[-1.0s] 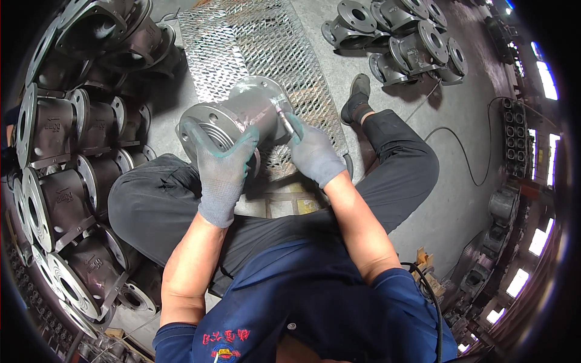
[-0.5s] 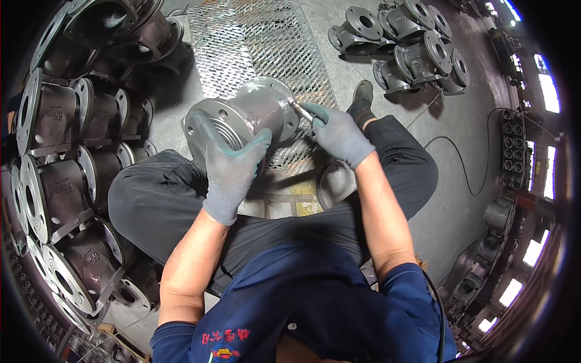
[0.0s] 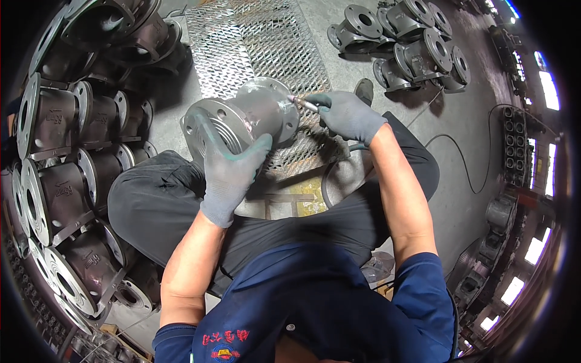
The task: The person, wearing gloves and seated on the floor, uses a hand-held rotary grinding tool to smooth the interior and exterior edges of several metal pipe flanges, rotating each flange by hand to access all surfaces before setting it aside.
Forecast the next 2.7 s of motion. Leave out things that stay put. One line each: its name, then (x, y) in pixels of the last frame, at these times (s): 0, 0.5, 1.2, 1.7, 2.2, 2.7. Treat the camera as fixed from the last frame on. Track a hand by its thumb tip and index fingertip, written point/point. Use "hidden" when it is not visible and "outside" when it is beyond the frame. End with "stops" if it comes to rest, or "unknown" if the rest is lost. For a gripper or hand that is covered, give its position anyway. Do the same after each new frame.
grey flanged metal valve body: (243, 123) (252, 115) (240, 135) (242, 137) (245, 137) (244, 131)
silver rotary grinding tool: (310, 106) (324, 121) (313, 146) (294, 163) (288, 157) (284, 153)
left hand: (269, 144)/(202, 110) (255, 135)/(209, 84) (195, 110)/(198, 111) (208, 108)/(208, 107) (212, 108)/(212, 107) (212, 103)/(209, 102)
right hand: (319, 110)/(304, 101) (335, 129)/(327, 116) (323, 155)/(314, 136) (309, 169)/(300, 157) (307, 151)/(293, 147) (301, 148)/(287, 145)

